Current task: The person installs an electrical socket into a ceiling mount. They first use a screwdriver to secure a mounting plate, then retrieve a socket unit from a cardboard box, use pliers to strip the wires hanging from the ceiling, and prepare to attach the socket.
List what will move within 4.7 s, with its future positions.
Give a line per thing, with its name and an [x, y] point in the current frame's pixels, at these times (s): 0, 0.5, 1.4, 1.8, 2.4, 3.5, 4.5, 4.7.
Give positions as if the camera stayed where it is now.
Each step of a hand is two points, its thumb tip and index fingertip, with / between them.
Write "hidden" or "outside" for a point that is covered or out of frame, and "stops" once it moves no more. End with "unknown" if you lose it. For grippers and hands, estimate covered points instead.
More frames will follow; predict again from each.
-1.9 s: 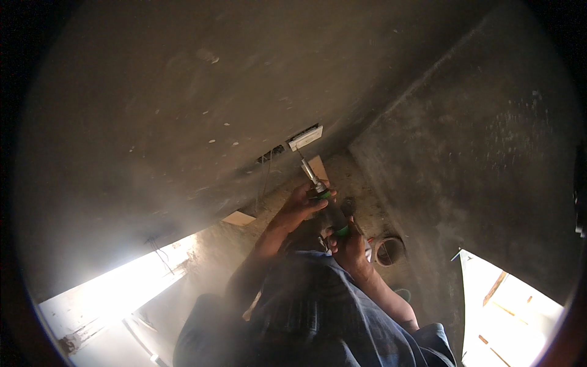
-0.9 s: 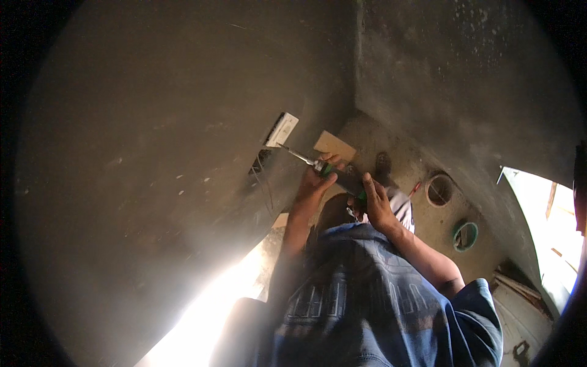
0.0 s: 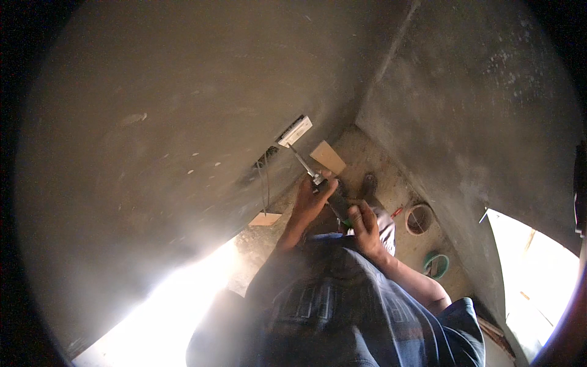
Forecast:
green and black screwdriver: [327, 193] [332, 187] [333, 187] [334, 185] [329, 187] [350, 169] stops
left hand: [336, 185]/[330, 171] [332, 181]/[331, 173] [337, 176]/[327, 169] [338, 177]/[328, 167] [332, 173]/[323, 164] [329, 140]/[336, 140] [352, 159]/[339, 146] [351, 158]/[344, 147]
right hand: [356, 206]/[346, 207] [360, 199]/[343, 200] [364, 199]/[351, 197] [362, 197]/[351, 198] [355, 197]/[347, 193] [366, 192]/[368, 176] [375, 186]/[364, 182] [376, 187]/[363, 181]

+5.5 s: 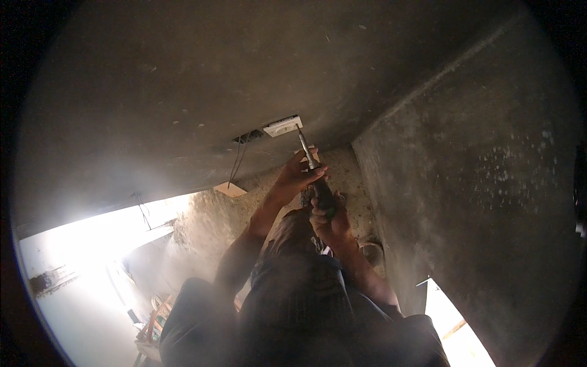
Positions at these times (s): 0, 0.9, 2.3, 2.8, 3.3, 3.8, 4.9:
green and black screwdriver: [317, 178] [298, 183] [297, 185] [304, 183] [286, 185] [292, 183] [319, 118]
left hand: [323, 168]/[319, 153] [283, 153]/[280, 140] [304, 179]/[302, 163] [306, 177]/[305, 161] [282, 163]/[296, 155] [286, 158]/[295, 162] [275, 123]/[285, 125]
right hand: [340, 195]/[328, 187] [304, 211]/[309, 194] [307, 208]/[308, 199] [317, 207]/[311, 200] [301, 212]/[288, 204] [293, 209]/[302, 190] [306, 119]/[316, 113]

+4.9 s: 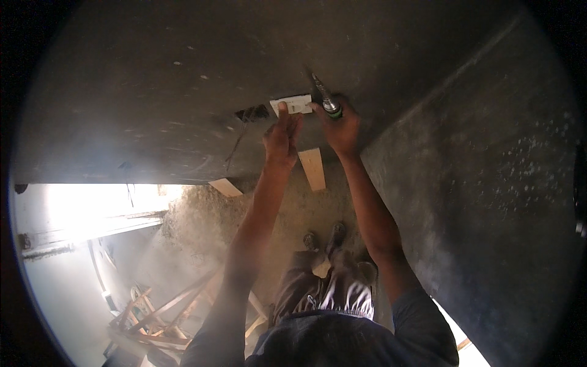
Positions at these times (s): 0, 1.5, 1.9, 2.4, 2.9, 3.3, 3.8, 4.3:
green and black screwdriver: [330, 106] [354, 186] [344, 182] [327, 166] [327, 165] [324, 170] stops
left hand: [282, 106]/[291, 112] [295, 100]/[312, 108] [289, 105]/[304, 110] [287, 108]/[303, 115] stops
right hand: [315, 105]/[327, 101] [344, 189]/[358, 181] [343, 211]/[357, 184] [329, 193]/[338, 168] [332, 192]/[337, 170] [336, 198]/[330, 188] [334, 202]/[327, 194] [337, 196]/[327, 189]

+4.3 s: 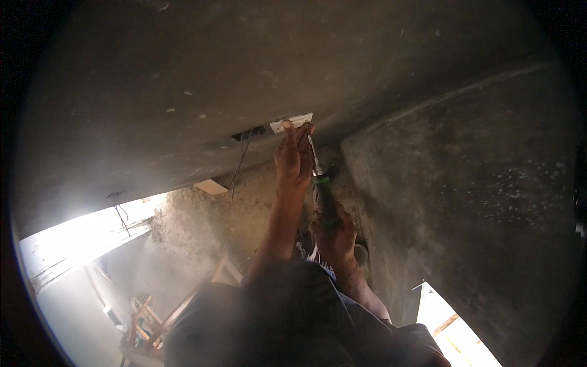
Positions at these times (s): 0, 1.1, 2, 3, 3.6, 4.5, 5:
left hand: [285, 124]/[302, 127] [278, 124]/[298, 127] [279, 125]/[300, 128] [276, 123]/[294, 123] [276, 121]/[286, 121] [275, 121]/[290, 122] [277, 122]/[295, 123]
right hand: [338, 205]/[327, 198] [337, 208]/[327, 196] [339, 207]/[330, 194] [330, 209]/[332, 194] [332, 206]/[319, 191] [328, 198]/[319, 182] [327, 196]/[323, 180]

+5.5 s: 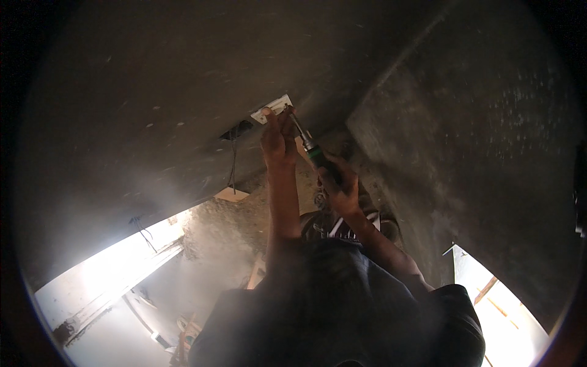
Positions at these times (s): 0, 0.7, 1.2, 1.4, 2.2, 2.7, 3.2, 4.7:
green and black screwdriver: [316, 154] [314, 167] [300, 165] [299, 163] stops
left hand: [263, 112]/[281, 109] [265, 113]/[284, 112] [269, 129]/[270, 121] [265, 127]/[267, 119] [285, 159]/[300, 145] [283, 147]/[301, 140] [280, 140]/[298, 138] [276, 127]/[289, 130]
right hand: [324, 171]/[323, 154] [321, 185]/[322, 165] [309, 184]/[310, 162] [307, 181]/[307, 160] [307, 188]/[306, 168] [315, 188]/[312, 175] [318, 187]/[304, 176] [304, 181]/[302, 170]

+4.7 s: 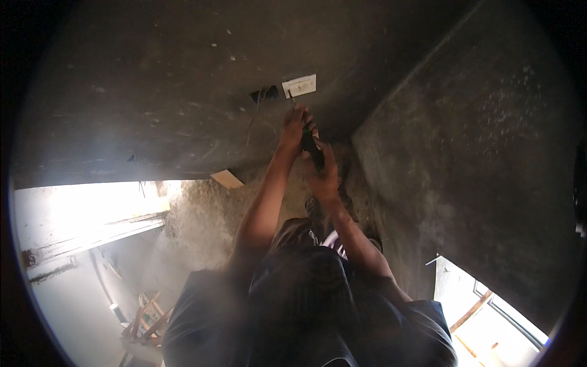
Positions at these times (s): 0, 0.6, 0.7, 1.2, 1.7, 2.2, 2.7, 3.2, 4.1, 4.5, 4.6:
green and black screwdriver: [307, 137] [304, 134] [306, 134] [303, 134] [307, 133] [304, 134] [301, 134] [305, 133] [304, 134] [315, 161] [323, 180]
left hand: [299, 103]/[308, 110] [283, 89]/[296, 92] [283, 90]/[296, 92] [282, 91]/[294, 93] [284, 96]/[292, 95] [285, 97]/[293, 94] [286, 98]/[294, 95] [288, 96]/[297, 96] [279, 187]/[284, 187] [319, 99]/[318, 88] [323, 97]/[323, 82]
right hand: [313, 151]/[312, 145] [316, 150]/[313, 145] [321, 147]/[311, 145] [322, 147]/[308, 148] [331, 150]/[322, 144] [305, 153]/[312, 137] [302, 154]/[309, 140] [310, 148]/[314, 138] [315, 143]/[311, 136] [319, 169]/[317, 157] [326, 194]/[328, 180]

